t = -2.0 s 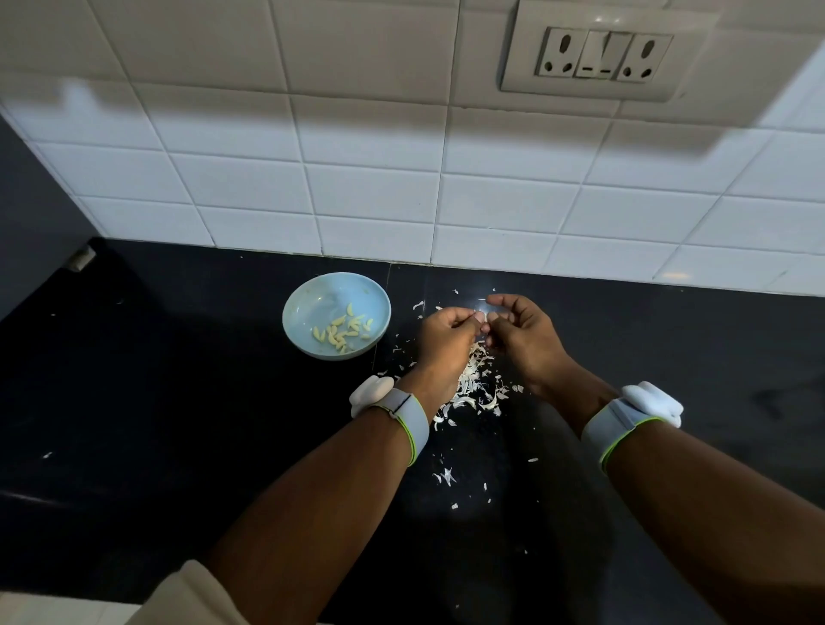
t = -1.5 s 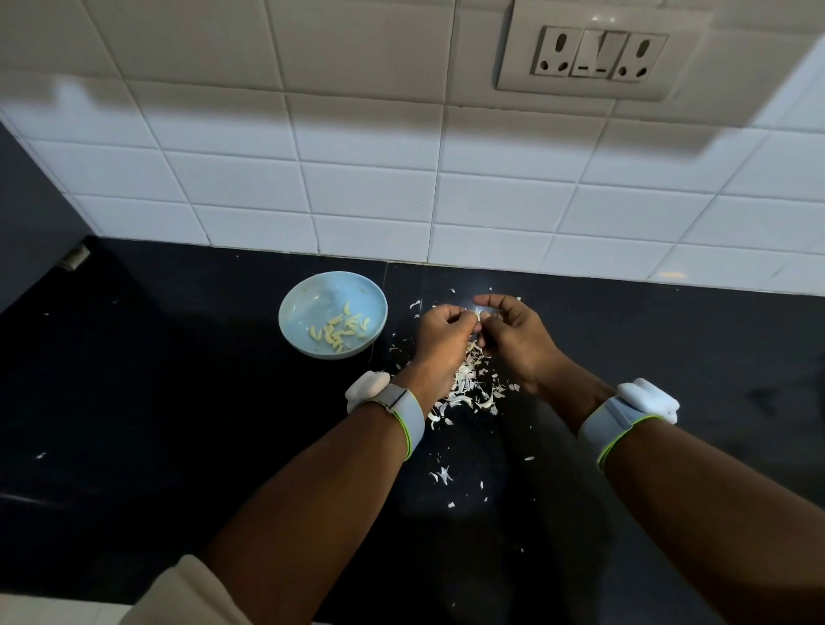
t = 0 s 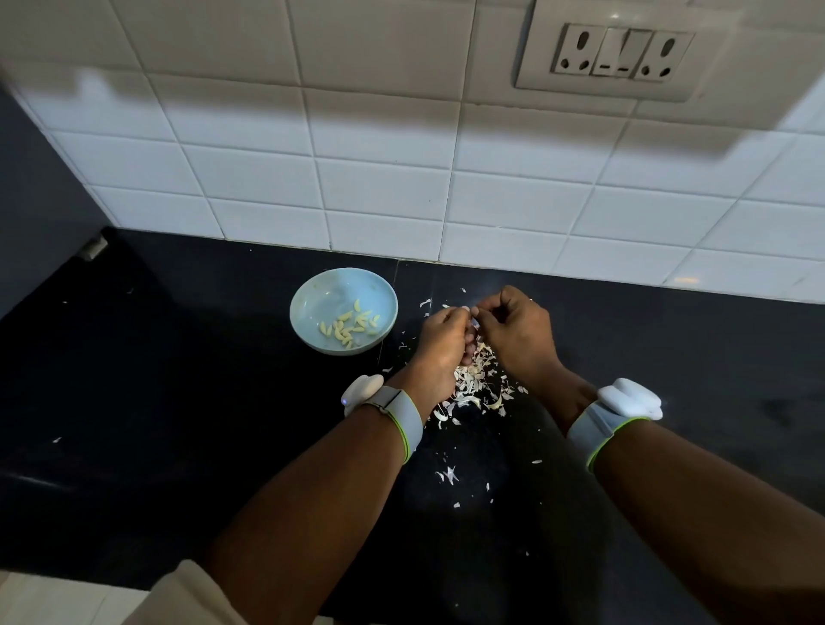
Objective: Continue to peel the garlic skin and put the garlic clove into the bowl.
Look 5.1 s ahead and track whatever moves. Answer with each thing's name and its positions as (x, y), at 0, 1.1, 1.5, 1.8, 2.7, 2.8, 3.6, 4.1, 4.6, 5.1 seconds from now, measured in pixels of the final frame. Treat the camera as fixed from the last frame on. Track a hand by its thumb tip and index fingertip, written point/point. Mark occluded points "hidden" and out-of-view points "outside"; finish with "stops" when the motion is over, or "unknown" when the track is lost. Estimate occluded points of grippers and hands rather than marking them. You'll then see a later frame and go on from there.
small garlic clove: (472, 313) (470, 312) (468, 318) (465, 319) (445, 317) (429, 304) hidden hidden hidden hidden
left hand: (466, 316)/(470, 324) (464, 308)/(471, 320) (461, 311)/(463, 327) (455, 315)/(465, 319) (444, 330)/(446, 329) (440, 336)/(442, 326) (419, 333)/(425, 344) (444, 319)/(446, 343) (455, 323)/(461, 342) (465, 317)/(472, 334)
right hand: (480, 309)/(481, 314) (482, 314)/(478, 303) (473, 317)/(473, 326) (471, 317)/(482, 326) (443, 301)/(438, 306) (432, 302)/(432, 299) (414, 291)/(418, 304) (503, 413)/(493, 404) (514, 362)/(518, 368) (516, 359)/(519, 366)

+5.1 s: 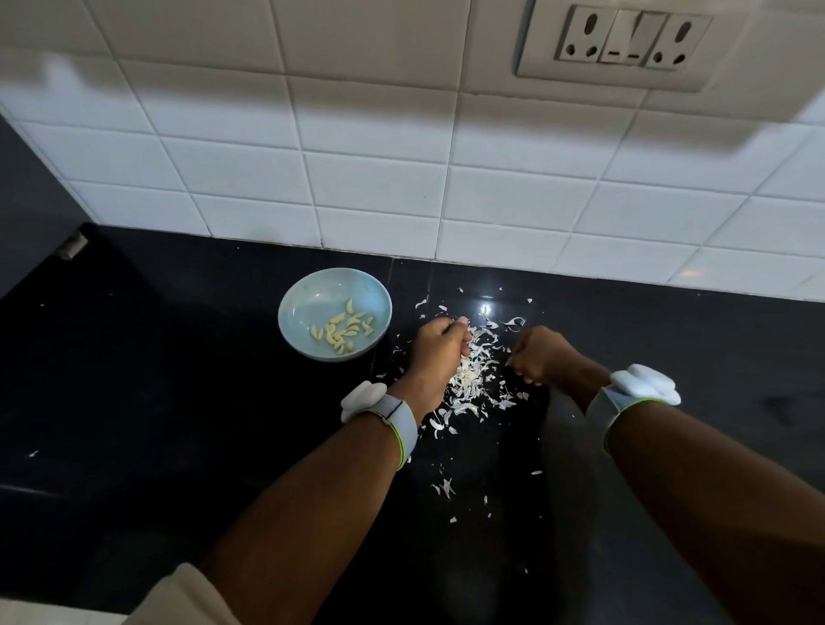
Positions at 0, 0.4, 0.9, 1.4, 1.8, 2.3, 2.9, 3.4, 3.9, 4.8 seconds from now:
small garlic clove: (511, 360) (498, 343) (494, 317) (499, 309) (503, 314) (505, 305) (504, 310) (495, 312) (504, 312) (503, 293)
left hand: (461, 321)/(469, 339) (482, 333)/(485, 341) (487, 315)/(491, 324) (488, 303)/(495, 320) (486, 302)/(498, 297) (497, 288)/(493, 313) (487, 284)/(494, 317) (487, 295)/(475, 331) (497, 307)/(500, 307) (483, 306)/(488, 321)
right hand: (515, 363)/(517, 370) (500, 345)/(502, 356) (499, 321)/(490, 324) (507, 310)/(501, 332) (516, 308)/(512, 296) (513, 308)/(507, 327) (511, 315)/(518, 317) (497, 318)/(500, 332) (514, 310)/(505, 319) (511, 300)/(509, 301)

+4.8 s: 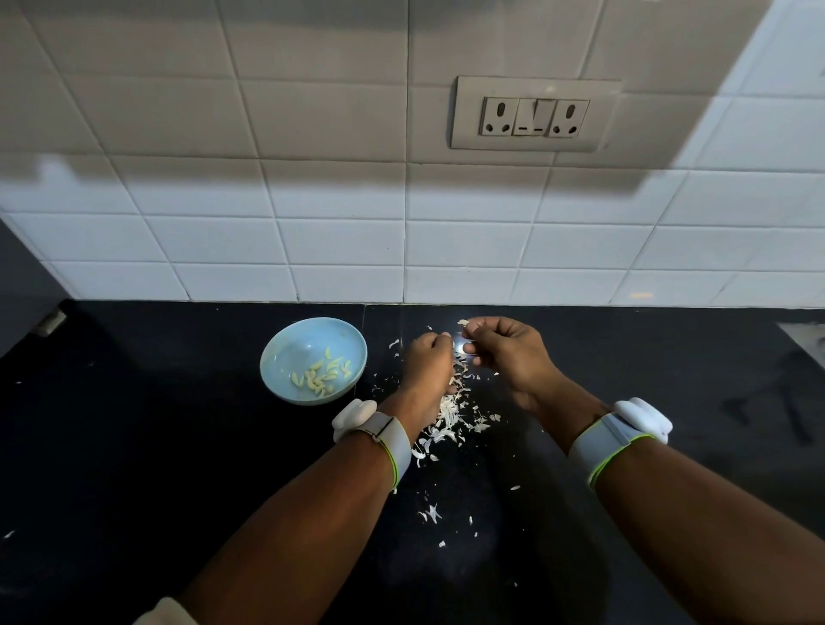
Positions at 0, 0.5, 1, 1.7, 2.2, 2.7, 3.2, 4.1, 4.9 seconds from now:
small garlic clove: (463, 323) (467, 341) (462, 345) (451, 345) (451, 343) (457, 351) (446, 352) (444, 354) (417, 343)
left hand: (448, 337)/(454, 350) (463, 340)/(469, 346) (456, 339)/(459, 340) (446, 341)/(454, 345) (442, 335)/(451, 355) (451, 352)/(458, 366) (434, 345)/(447, 364) (437, 352)/(447, 363) (410, 336)/(420, 356)
right hand: (470, 329)/(468, 330) (477, 340)/(471, 343) (474, 338)/(477, 348) (454, 347)/(448, 339) (459, 346)/(458, 343) (465, 349)/(466, 355) (454, 350)/(451, 354) (449, 351)/(448, 357) (462, 353)/(468, 357)

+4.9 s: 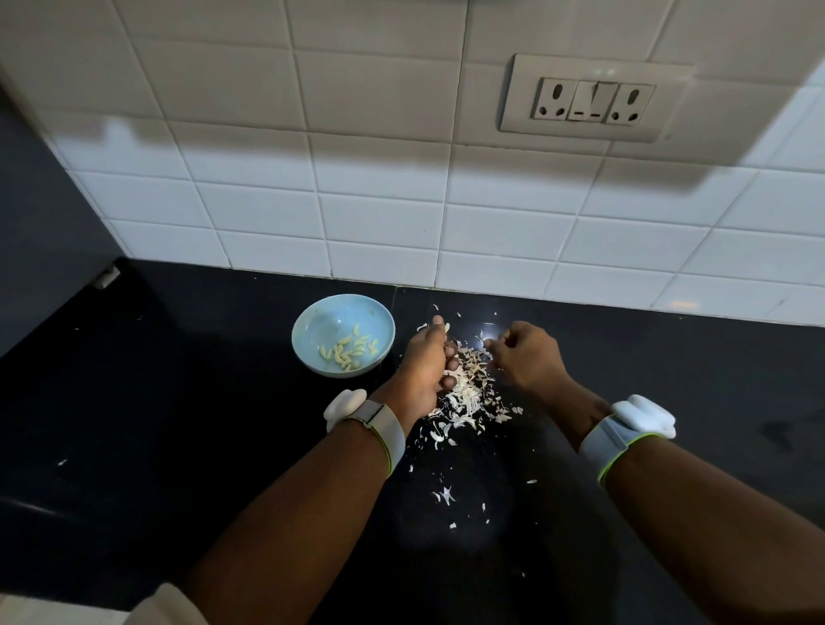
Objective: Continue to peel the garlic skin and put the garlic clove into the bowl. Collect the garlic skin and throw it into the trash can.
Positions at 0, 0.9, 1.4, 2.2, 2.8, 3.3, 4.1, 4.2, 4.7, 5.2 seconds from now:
pile of papery garlic skins: (470, 390) (470, 390) (470, 390) (470, 390) (470, 390) (470, 390) (464, 398) (460, 405) (464, 398) (455, 395)
left hand: (440, 320)/(447, 340) (440, 334)/(438, 366) (407, 362)/(408, 385) (446, 360)/(454, 353) (459, 313)/(447, 340) (461, 305)/(449, 309) (432, 313)/(441, 319) (436, 314)/(441, 318) (428, 337)/(426, 344) (447, 353)/(460, 351)
right hand: (490, 342)/(496, 346) (449, 329)/(458, 336) (372, 331)/(361, 323) (463, 385)/(461, 378) (483, 351)/(481, 346) (508, 330)/(530, 316) (443, 331)/(435, 313) (442, 351)/(425, 333) (501, 359)/(506, 342) (451, 399)/(457, 356)

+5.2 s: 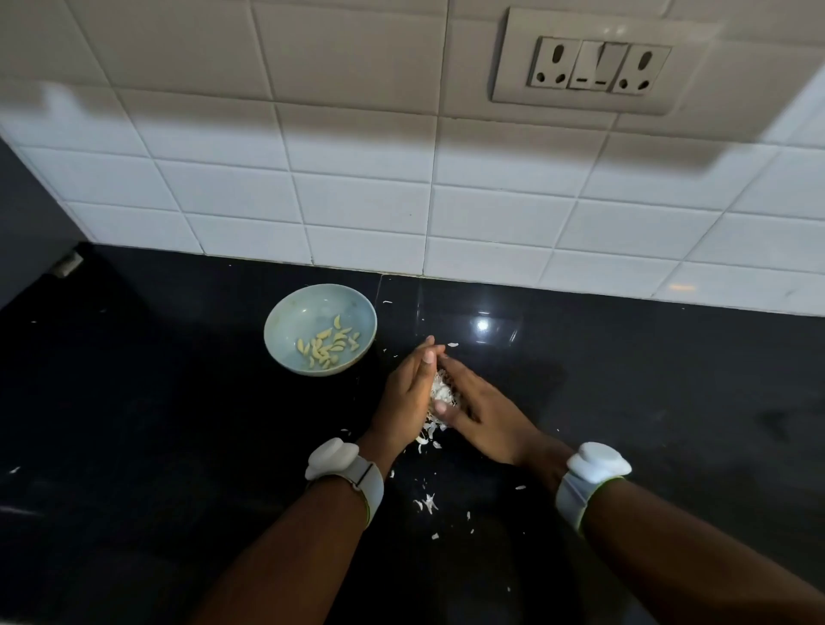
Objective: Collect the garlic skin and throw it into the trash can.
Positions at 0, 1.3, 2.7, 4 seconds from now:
pile of papery garlic skins: (442, 393) (420, 365) (516, 419) outside
left hand: (431, 353)/(447, 347) (408, 354)/(418, 350) (485, 396)/(515, 392) outside
right hand: (435, 401)/(444, 352) (421, 370)/(437, 374) (535, 387)/(526, 410) outside

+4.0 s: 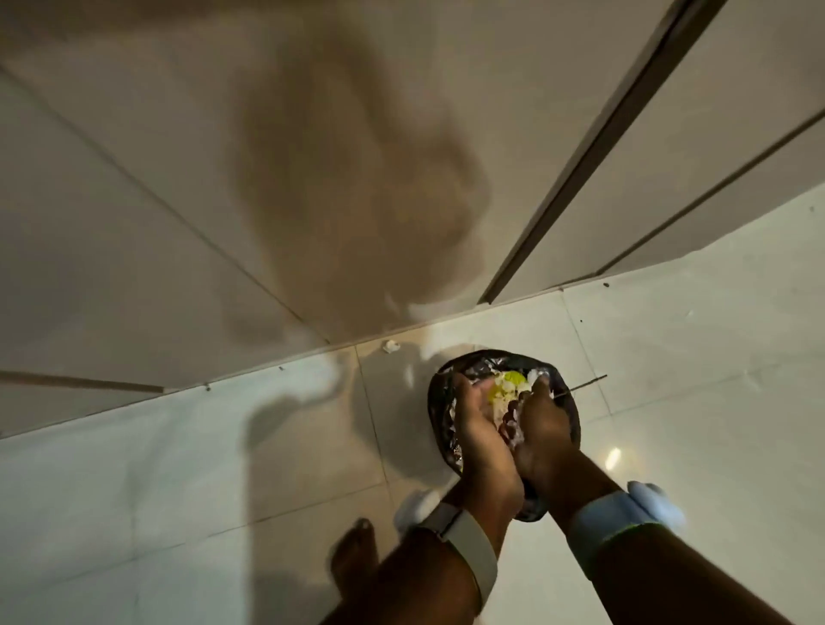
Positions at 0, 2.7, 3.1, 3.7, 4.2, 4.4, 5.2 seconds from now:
left hand: (469, 376)/(506, 377) (581, 233)/(601, 324) unknown

